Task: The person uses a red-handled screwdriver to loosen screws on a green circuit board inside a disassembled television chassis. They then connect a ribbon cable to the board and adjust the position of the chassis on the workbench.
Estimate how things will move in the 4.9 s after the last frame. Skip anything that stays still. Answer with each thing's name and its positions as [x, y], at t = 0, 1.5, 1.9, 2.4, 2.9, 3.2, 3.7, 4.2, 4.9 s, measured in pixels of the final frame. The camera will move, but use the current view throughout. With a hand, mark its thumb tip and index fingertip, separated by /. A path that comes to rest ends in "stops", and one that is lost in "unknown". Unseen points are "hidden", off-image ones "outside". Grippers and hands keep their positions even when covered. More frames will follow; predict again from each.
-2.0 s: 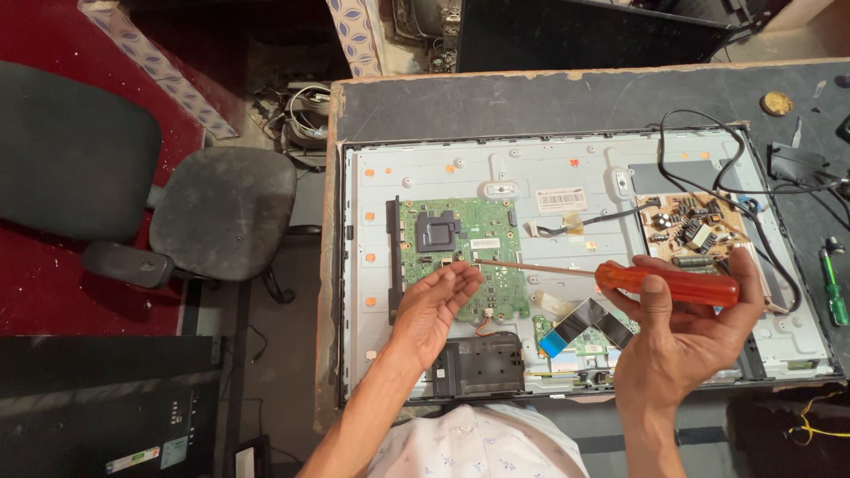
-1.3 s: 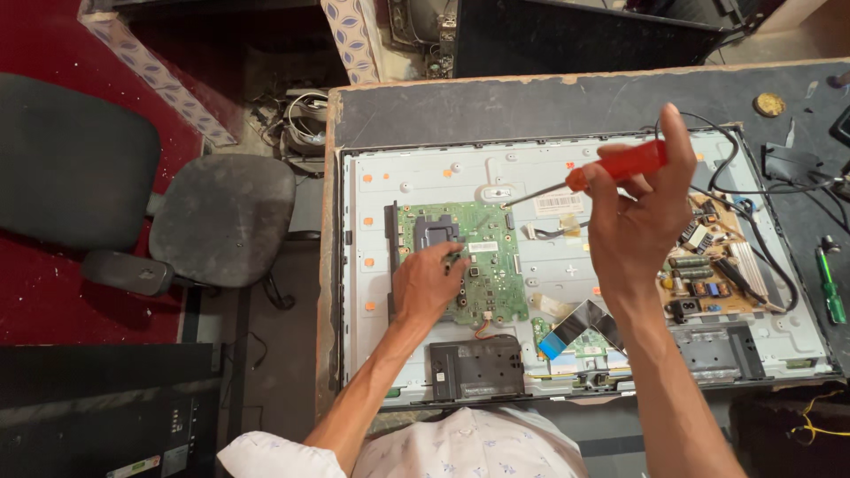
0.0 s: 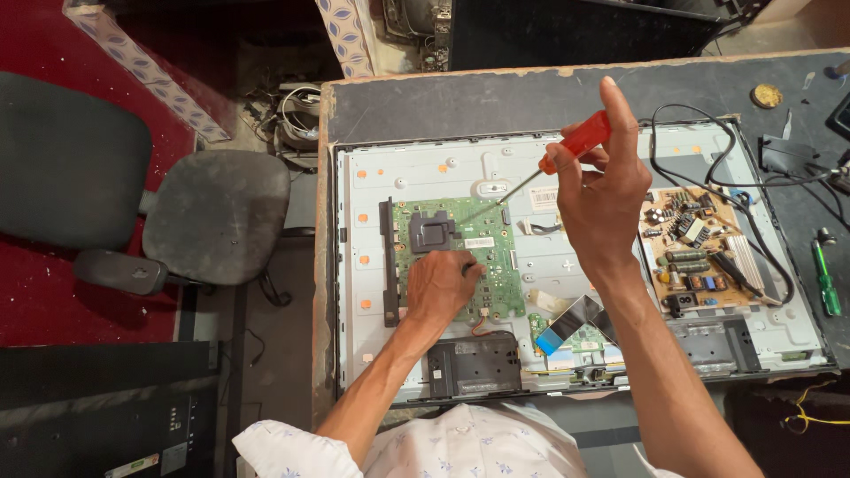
red-handled screwdriver: [558, 157] [525, 130] [533, 132] [534, 138] [528, 135] [530, 137] [522, 131] [533, 131] [541, 130]
left hand: [483, 267]/[476, 270] [514, 185]/[510, 180] [512, 189]/[510, 186] [510, 194]/[507, 189] [509, 194]/[505, 190] [511, 193]/[505, 189] [515, 192]/[512, 190] [469, 196]/[475, 190] [383, 228]/[397, 226]
right hand: [558, 145]/[604, 92] [513, 156]/[521, 132] [505, 163]/[511, 157] [507, 167]/[505, 154] [507, 170]/[509, 161] [508, 171]/[512, 156] [513, 149]/[573, 72] [523, 124]/[525, 69] [514, 132]/[545, 60]

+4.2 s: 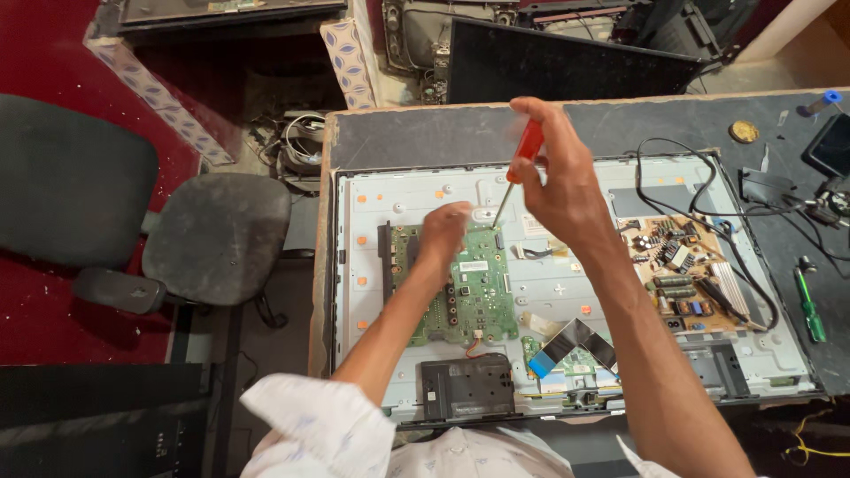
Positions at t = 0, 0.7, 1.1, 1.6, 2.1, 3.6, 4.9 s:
red-handled screwdriver: [522, 159] [529, 158] [528, 159] [529, 159] [528, 160] [468, 211] [459, 216]
left hand: [465, 218]/[471, 211] [381, 248]/[395, 246] [376, 265]/[381, 256] [374, 268]/[380, 262] [376, 272]/[381, 266] [381, 265]/[390, 259] [382, 260]/[391, 256]
right hand: [512, 153]/[513, 104] [505, 159]/[531, 95] [507, 161]/[527, 97] [510, 155]/[541, 96] [510, 162]/[542, 95] [458, 212]/[521, 157] [452, 219]/[500, 163]

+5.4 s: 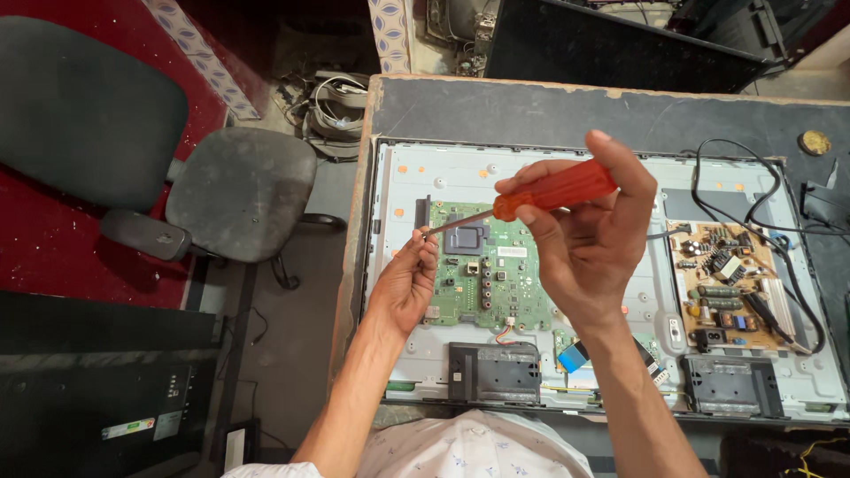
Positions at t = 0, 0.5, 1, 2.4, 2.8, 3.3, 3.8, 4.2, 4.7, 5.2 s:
red-handled screwdriver: [527, 200] [526, 195] [511, 164] [463, 131] [458, 126] [465, 126] [453, 132] stops
small metal screw: [424, 235] [427, 237] [442, 209] [438, 205] hidden hidden hidden hidden hidden hidden
left hand: [415, 234]/[425, 234] [418, 236]/[427, 234] [416, 249]/[427, 240] [432, 213]/[434, 203] [458, 175]/[456, 171] [459, 180]/[453, 175] [449, 189]/[449, 181] [453, 189]/[453, 186] [452, 192]/[442, 205] [439, 206]/[434, 190]
right hand: [519, 208]/[590, 145] [509, 196]/[593, 135] [494, 165]/[552, 105] [444, 135]/[470, 64] [447, 138]/[473, 52] [449, 161]/[453, 145] [437, 167]/[429, 153] [441, 149]/[475, 65] [445, 135]/[437, 86] [441, 130]/[442, 63]

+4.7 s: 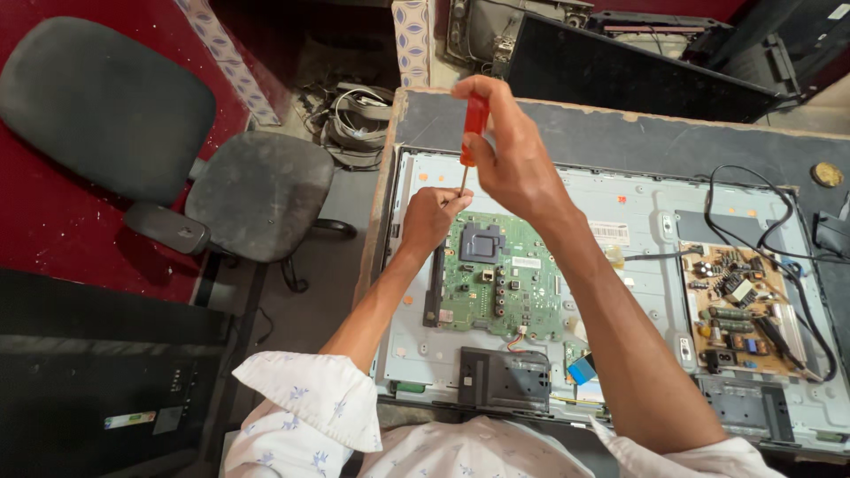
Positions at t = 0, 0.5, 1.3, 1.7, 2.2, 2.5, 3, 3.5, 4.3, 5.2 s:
left hand: [470, 199]/[459, 211] [457, 212]/[451, 196] [448, 254]/[440, 243] stops
right hand: [470, 141]/[465, 94] [466, 136]/[471, 72] [461, 141]/[464, 78] [454, 144]/[470, 75] [462, 144]/[476, 71] [462, 142]/[476, 77] [459, 151]/[475, 83] [451, 156]/[486, 81] [453, 153]/[478, 85] [455, 152]/[461, 95]

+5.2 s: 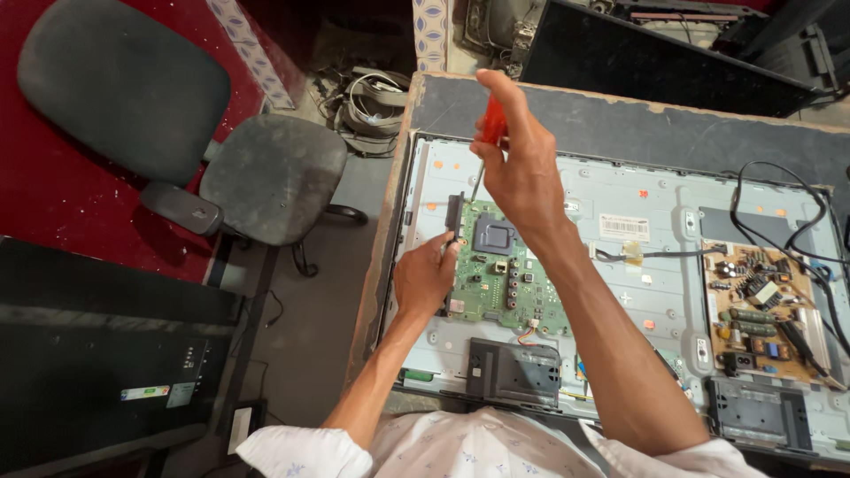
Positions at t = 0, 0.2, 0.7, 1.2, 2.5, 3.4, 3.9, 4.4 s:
red-handled screwdriver: [489, 135] [531, 132] [682, 300] [670, 388] [643, 392] [556, 328] [506, 305] [489, 295]
left hand: [455, 248]/[448, 238] [427, 250]/[438, 236] [434, 315]/[446, 315] [452, 323]/[463, 320] [457, 336]/[464, 329] [432, 325]/[431, 295] [432, 329]/[449, 300] [435, 327]/[446, 299]
right hand: [474, 139]/[484, 78] [511, 119]/[552, 58] [675, 296]/[804, 277] [664, 381]/[809, 378] [631, 389]/[758, 387] [533, 325]/[605, 287] [491, 304]/[529, 257] [472, 299]/[499, 242]

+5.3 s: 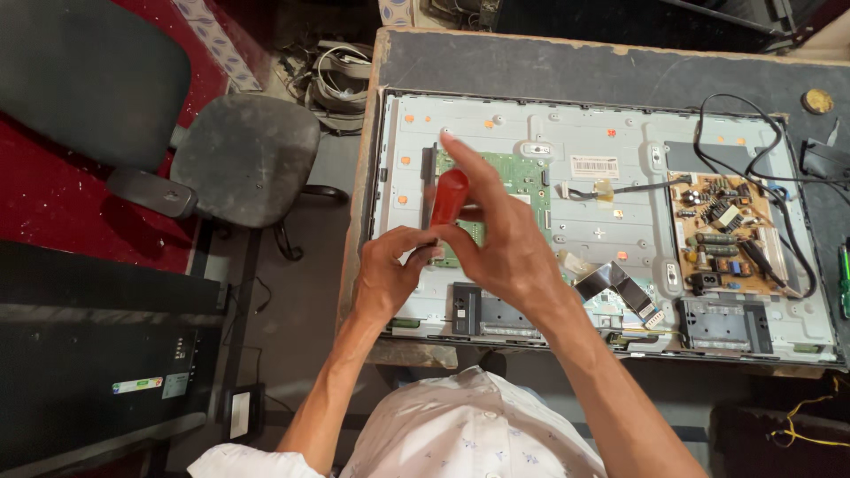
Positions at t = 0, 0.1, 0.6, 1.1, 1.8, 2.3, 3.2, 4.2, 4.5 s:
left hand: [437, 250]/[437, 234] [438, 249]/[438, 235] [441, 256]/[446, 241] [437, 253]/[443, 242] [433, 254]/[431, 241] [428, 254]/[427, 243] [436, 248]/[436, 241] [425, 248]/[426, 228] [369, 268]/[362, 241]
right hand: [432, 231]/[447, 136] [428, 233]/[463, 140] [435, 237]/[437, 211] [422, 244]/[429, 200] [418, 225]/[413, 159] [422, 227]/[401, 167] [425, 224]/[421, 161] [426, 227]/[432, 150] [426, 226]/[437, 153]

